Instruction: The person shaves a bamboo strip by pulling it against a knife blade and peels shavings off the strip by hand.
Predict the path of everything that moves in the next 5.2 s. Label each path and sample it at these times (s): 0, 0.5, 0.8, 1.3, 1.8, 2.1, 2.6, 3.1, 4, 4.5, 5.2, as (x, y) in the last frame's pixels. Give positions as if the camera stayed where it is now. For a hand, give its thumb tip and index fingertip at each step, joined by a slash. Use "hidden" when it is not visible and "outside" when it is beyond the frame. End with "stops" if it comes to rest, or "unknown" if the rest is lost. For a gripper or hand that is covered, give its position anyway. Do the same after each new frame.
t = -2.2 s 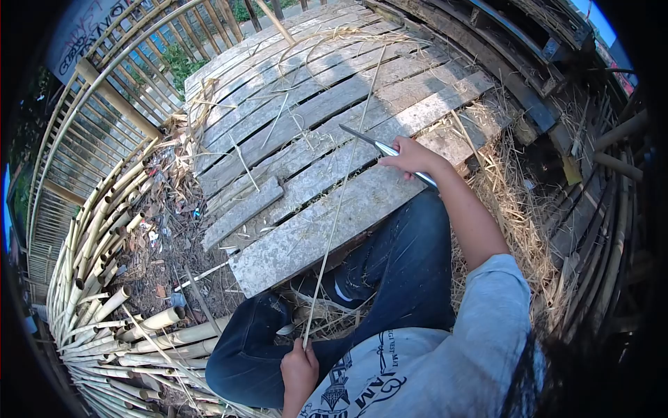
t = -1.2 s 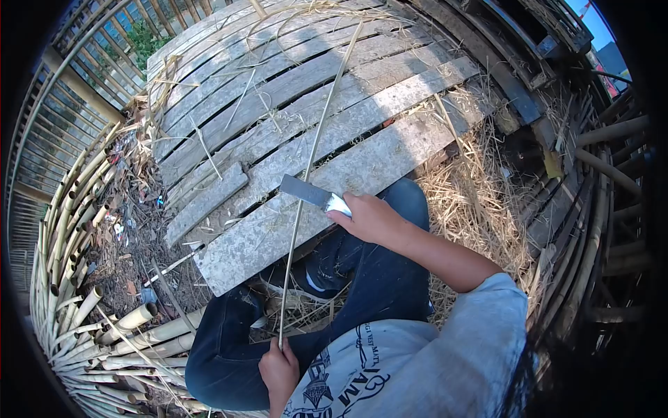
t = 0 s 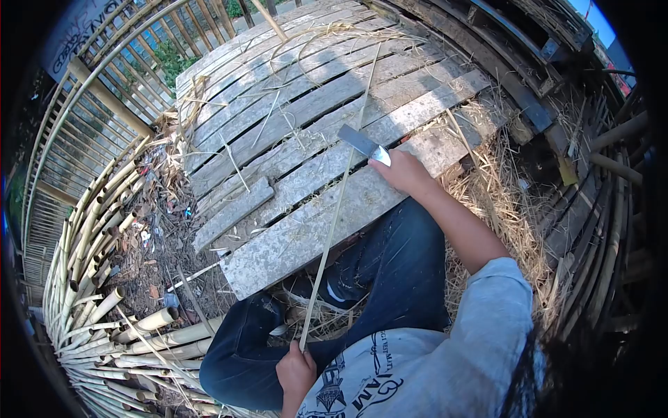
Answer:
long thin bamboo strip: (342, 188) (346, 188) (341, 192) (346, 194) (344, 196) (334, 200) (336, 200) (331, 204) (332, 188) (359, 197) (391, 193)
steel knife with metal handle: (378, 153) (375, 199) (342, 237) (374, 175) (343, 241) (322, 287) (354, 182) (338, 227) (335, 261) (376, 257) (419, 228)
left hand: (306, 349)/(300, 351) (307, 349)/(300, 350) (305, 349)/(300, 352) (304, 348)/(298, 350) (306, 345)/(300, 349) (303, 344)/(300, 349) (303, 344)/(299, 348) (301, 343)/(299, 348) (300, 343)/(298, 346) (318, 363)/(314, 368) (322, 357)/(319, 359)
right hand: (371, 163)/(388, 164) (379, 216)/(390, 211) (360, 249)/(362, 237) (386, 193)/(387, 186) (360, 256)/(363, 243) (342, 293)/(340, 279) (371, 199)/(373, 188) (359, 237)/(359, 225) (355, 266)/(352, 255) (396, 265)/(393, 253) (433, 239)/(433, 230)

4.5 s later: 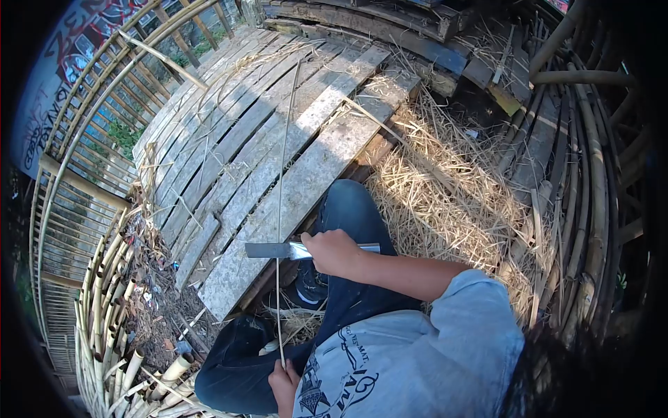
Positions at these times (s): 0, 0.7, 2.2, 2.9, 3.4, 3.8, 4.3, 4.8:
long thin bamboo strip: (280, 204) (306, 190) (281, 206) (281, 207) (289, 211) (284, 215) (274, 216) (273, 221)
steel knife with metal handle: (299, 250) (334, 213) (303, 212) (291, 258) (302, 195) (292, 242) (294, 272) (296, 247)
left hand: (287, 360)/(286, 366) (289, 353)/(288, 356) (284, 347)/(285, 353) (285, 346)/(285, 350) (287, 346)/(287, 351) (286, 346)/(288, 350) stops
right hand: (320, 253)/(314, 243) (353, 218)/(350, 210) (323, 219)/(320, 212) (313, 265)/(308, 254) (318, 205)/(317, 195) (314, 246)/(310, 237) (315, 280)/(311, 266) (314, 261)/(313, 247)

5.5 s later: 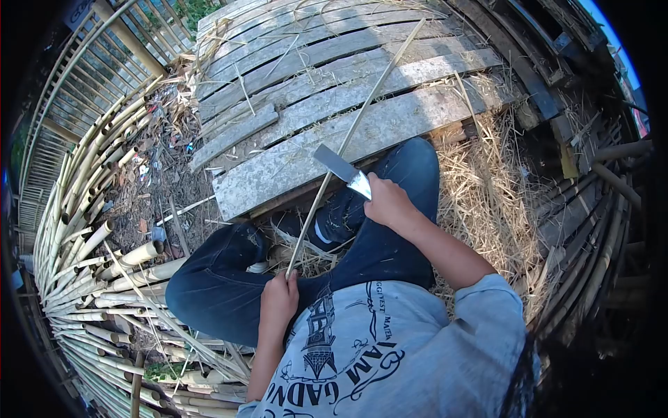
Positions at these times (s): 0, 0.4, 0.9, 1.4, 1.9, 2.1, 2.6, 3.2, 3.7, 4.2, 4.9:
long thin bamboo strip: (345, 140) (346, 144) (346, 145) (348, 137) (343, 132) (336, 138) (335, 127) (334, 131) (337, 128) (338, 120) (350, 111)
steel knife with metal handle: (356, 180) (355, 176) (361, 167) (351, 173) (305, 211) (339, 162) (322, 198) (354, 148) (369, 124) (339, 148) (350, 140)
left hand: (293, 271)/(290, 279) (294, 273)/(291, 279) (295, 271)/(292, 277) (296, 268)/(292, 274) (293, 253)/(286, 263) (287, 258)/(280, 268) (277, 238)/(274, 252) (282, 246)/(282, 254) (276, 250)/(275, 259) (270, 245)/(269, 254) (280, 242)/(277, 253)
right hand: (369, 203)/(374, 187) (368, 198)/(372, 184) (375, 187)/(377, 171) (366, 198)/(368, 184) (329, 220)/(326, 205) (353, 179)/(357, 169) (339, 207)/(334, 191) (368, 156)/(367, 145) (383, 136)/(382, 125) (355, 157)/(353, 149) (367, 150)/(365, 141)

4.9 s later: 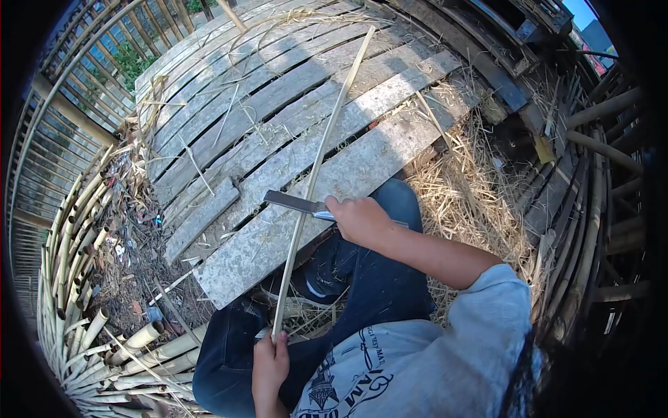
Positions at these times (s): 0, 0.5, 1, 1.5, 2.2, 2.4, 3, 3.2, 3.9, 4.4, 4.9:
steel knife with metal handle: (323, 211) (326, 216) (334, 176) (351, 162) (342, 187) (361, 145) (372, 120) (361, 143) (314, 209) (336, 180) (361, 150)
left hand: (283, 333)/(283, 340) (284, 333)/(284, 342) (290, 332)/(290, 340) (294, 341)/(296, 354) (298, 349)/(298, 359) (296, 353)/(298, 364) (291, 359)/(293, 357) (294, 364)/(294, 362) (278, 352)/(277, 360) (271, 329)/(267, 335) (274, 334)/(270, 340)
right hand: (343, 217)/(339, 208) (344, 208)/(341, 203) (349, 180)/(348, 175) (361, 169)/(361, 165) (358, 183)/(356, 179) (374, 148)/(372, 143) (386, 132)/(384, 121) (378, 150)/(373, 142) (335, 216)/(332, 207) (351, 182)/(352, 178) (375, 160)/(374, 152)

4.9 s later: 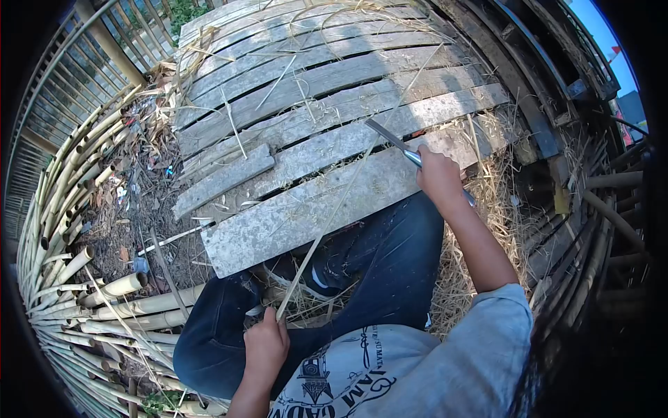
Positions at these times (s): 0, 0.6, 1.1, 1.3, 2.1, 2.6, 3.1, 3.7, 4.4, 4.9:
long thin bamboo strip: (355, 173) (352, 166) (349, 165) (351, 165) (350, 170) (349, 170) (362, 169) (369, 176) (353, 181) (355, 179)
steel knife with metal handle: (410, 154) (356, 214) (382, 156) (374, 175) (399, 141) (368, 192) (318, 281) (350, 245) (392, 177) (379, 166)
left hand: (280, 317)/(274, 322) (280, 318)/(275, 321) (278, 322)/(273, 325) (279, 321)/(273, 327) (271, 338)/(264, 329) (280, 331)/(275, 338) (281, 318)/(275, 324) (301, 328)/(295, 335) (282, 346)/(280, 351) (285, 340)/(279, 347)
right hand: (420, 167)/(421, 159) (379, 214)/(376, 207) (399, 166)/(399, 158) (389, 182)/(389, 174) (415, 150)/(415, 141) (376, 210)/(380, 195) (316, 296)/(335, 281) (343, 258)/(368, 251) (385, 185)/(403, 193) (373, 175)/(392, 181)

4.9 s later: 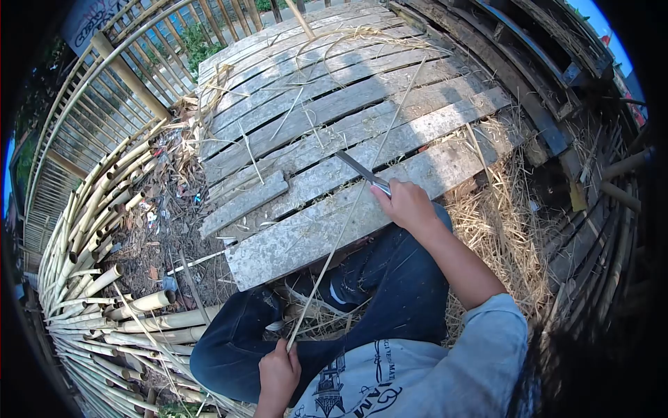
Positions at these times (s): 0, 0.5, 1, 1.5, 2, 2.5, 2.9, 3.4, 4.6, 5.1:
long thin bamboo strip: (358, 196) (356, 196) (348, 203) (352, 207) (372, 204) (357, 200) (348, 194) (356, 201) (358, 207) (351, 204)
steel knife with metal handle: (378, 182) (366, 210) (361, 212) (390, 162) (396, 157) (404, 180) (312, 286) (310, 316) (387, 182) (337, 253)
right hand: (372, 191)/(393, 195) (359, 222)/(383, 219) (357, 219)/(380, 213) (381, 171)/(402, 177) (391, 163)/(411, 166) (398, 183)/(414, 188) (310, 294)/(330, 294) (308, 324)/(330, 313) (384, 175)/(388, 195) (342, 246)/(347, 259)

